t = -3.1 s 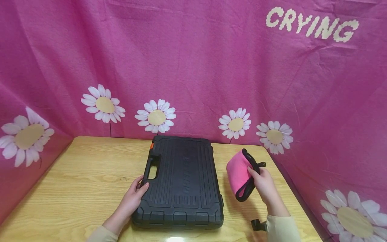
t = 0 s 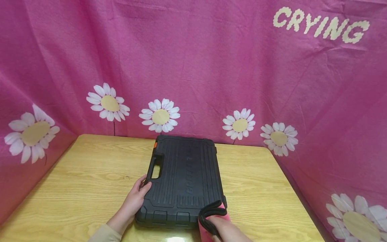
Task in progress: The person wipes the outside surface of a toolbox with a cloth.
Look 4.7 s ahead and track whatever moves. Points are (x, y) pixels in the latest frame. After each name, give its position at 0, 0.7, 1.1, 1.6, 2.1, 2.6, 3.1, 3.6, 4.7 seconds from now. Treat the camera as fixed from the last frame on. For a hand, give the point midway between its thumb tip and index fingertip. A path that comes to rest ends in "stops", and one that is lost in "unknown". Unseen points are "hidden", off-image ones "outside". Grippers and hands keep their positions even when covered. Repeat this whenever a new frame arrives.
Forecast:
pink cloth with black trim: (212, 220) (183, 218) (176, 217) (165, 216) (159, 217) (157, 218) (162, 219) (174, 213) (242, 156)
right hand: (210, 224) (185, 225) (176, 225) (167, 225) (161, 226) (158, 226) (164, 232) (184, 207) (256, 145)

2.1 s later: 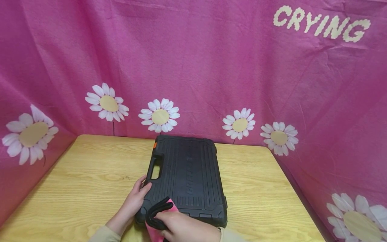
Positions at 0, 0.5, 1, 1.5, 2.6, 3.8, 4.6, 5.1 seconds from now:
pink cloth with black trim: (159, 218) (157, 218) (162, 220) (175, 214) (242, 156) (244, 160) stops
left hand: (154, 177) (154, 176) (154, 176) (154, 176) (154, 176) (153, 179) (156, 184) (156, 183)
right hand: (161, 227) (159, 226) (165, 233) (184, 208) (256, 145) (257, 151) stops

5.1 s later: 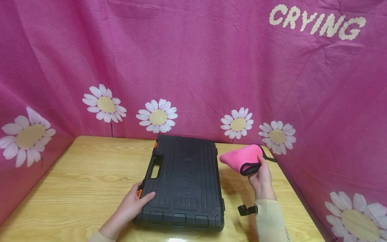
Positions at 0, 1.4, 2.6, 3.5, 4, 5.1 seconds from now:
left hand: (154, 183) (154, 174) (148, 182) (148, 175) (148, 170) (138, 177)

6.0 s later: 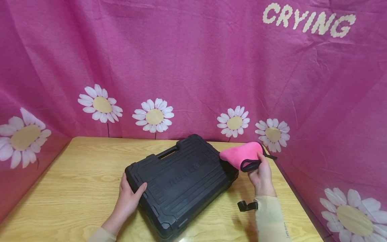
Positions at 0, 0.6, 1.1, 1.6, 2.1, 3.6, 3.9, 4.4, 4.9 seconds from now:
black plastic toolbox: (183, 182) (184, 183) (186, 185) (184, 186) (183, 186) (183, 184) (182, 185) (182, 187) (182, 191)
left hand: (139, 175) (141, 166) (145, 161) (146, 160) (146, 159) (145, 168) (145, 168) (144, 169) (143, 172)

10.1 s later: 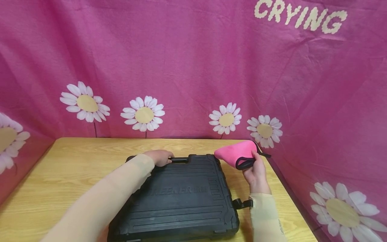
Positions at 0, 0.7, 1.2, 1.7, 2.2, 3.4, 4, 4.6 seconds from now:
black plastic toolbox: (174, 195) (174, 195) (174, 194) (174, 195) (173, 194) (171, 184) (172, 179) (173, 170)
pink cloth with black trim: (238, 154) (237, 154) (237, 154) (237, 154) (241, 153) (247, 153) stops
left hand: (176, 159) (174, 160) (171, 159) (170, 160) (170, 157) (172, 139) (172, 139) (173, 135)

